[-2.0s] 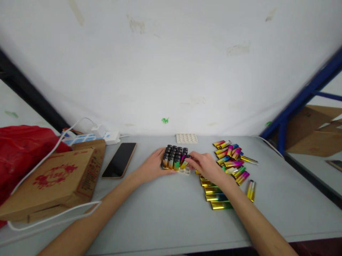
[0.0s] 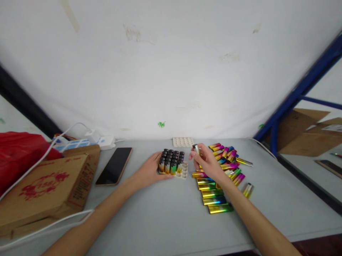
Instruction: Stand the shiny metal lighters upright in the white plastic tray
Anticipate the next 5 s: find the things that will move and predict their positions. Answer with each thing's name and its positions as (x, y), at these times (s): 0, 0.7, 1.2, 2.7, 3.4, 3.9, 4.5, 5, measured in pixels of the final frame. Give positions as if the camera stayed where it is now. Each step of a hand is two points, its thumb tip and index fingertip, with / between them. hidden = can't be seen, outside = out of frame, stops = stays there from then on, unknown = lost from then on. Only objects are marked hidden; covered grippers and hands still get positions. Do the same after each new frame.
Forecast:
silver and gold lighter: (197, 151) (192, 162) (193, 158) (179, 170) stops
pink and gold lighter: hidden hidden hidden hidden (232, 152) (213, 145) (198, 157) (197, 162)
right hand: (190, 152)/(191, 154) (184, 161)/(194, 170) (184, 157)/(189, 164) (211, 149)/(209, 151) (225, 157)/(227, 149) (211, 147)/(213, 133) (189, 153)/(194, 164) (188, 159)/(197, 169)

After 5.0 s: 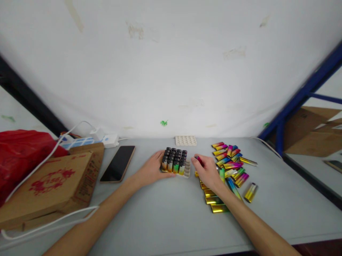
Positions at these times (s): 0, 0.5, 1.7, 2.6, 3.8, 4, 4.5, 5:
pink and gold lighter: (199, 160) (199, 159) (191, 158) (188, 159) stops
pink and gold lighter: hidden hidden hidden (232, 156) (201, 154) (203, 151) (201, 161) (200, 160)
right hand: (191, 158)/(200, 168) (189, 153)/(196, 165) (190, 158)/(191, 160) (229, 156)/(224, 155) (199, 146)/(197, 154) (196, 147)/(194, 155) (191, 156)/(203, 168) (190, 155)/(198, 166)

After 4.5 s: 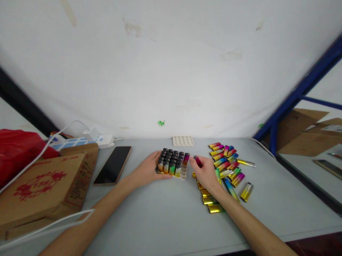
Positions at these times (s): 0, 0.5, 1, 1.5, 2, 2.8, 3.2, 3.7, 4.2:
pink and gold lighter: (198, 162) (197, 160) (191, 159) (186, 162) stops
pink and gold lighter: (199, 175) (199, 175) (199, 175) (199, 175) (199, 175) (198, 155) (200, 156) (200, 160) (199, 160)
right hand: (188, 156)/(200, 168) (188, 155)/(196, 166) (188, 158)/(197, 167) (185, 163)/(189, 165) (195, 165)/(196, 167) (200, 157)/(202, 156) (200, 146)/(198, 151) (189, 154)/(200, 167) (190, 157)/(199, 167)

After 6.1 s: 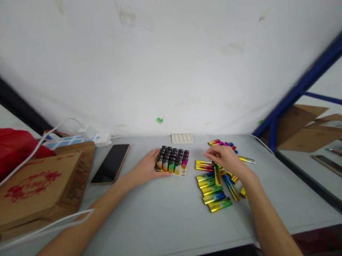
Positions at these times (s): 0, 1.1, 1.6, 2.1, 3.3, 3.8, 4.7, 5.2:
silver and gold lighter: (204, 163) (206, 144) (200, 153) (197, 157) (194, 153) (187, 164) (183, 166) (183, 166)
right hand: (201, 156)/(204, 160) (206, 140)/(205, 142) (192, 149)/(200, 163) (188, 154)/(200, 166) (191, 155)/(193, 161) (187, 163)/(192, 169) (200, 153)/(205, 162) (200, 166)/(201, 166)

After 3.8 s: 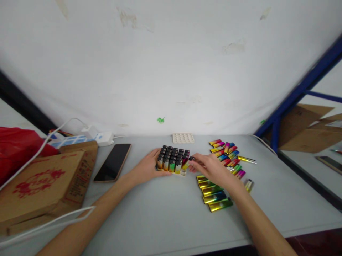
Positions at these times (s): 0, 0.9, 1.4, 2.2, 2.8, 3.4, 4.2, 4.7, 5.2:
red and gold lighter: (203, 168) (203, 168) (201, 165) (200, 150) (200, 158) (201, 152) (187, 168) (184, 168) (184, 166)
right hand: (188, 162)/(193, 169) (200, 153)/(206, 162) (201, 166)/(201, 166) (194, 146)/(195, 155) (190, 155)/(200, 165) (193, 152)/(192, 157) (181, 173)/(186, 174) (190, 157)/(199, 167) (219, 147)/(220, 145)

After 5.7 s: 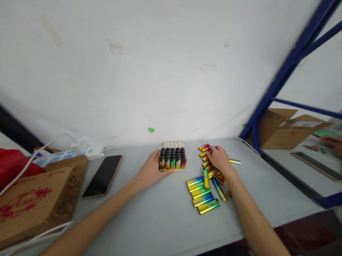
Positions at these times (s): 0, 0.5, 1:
empty white plastic tray: (174, 144) (164, 156) (153, 170)

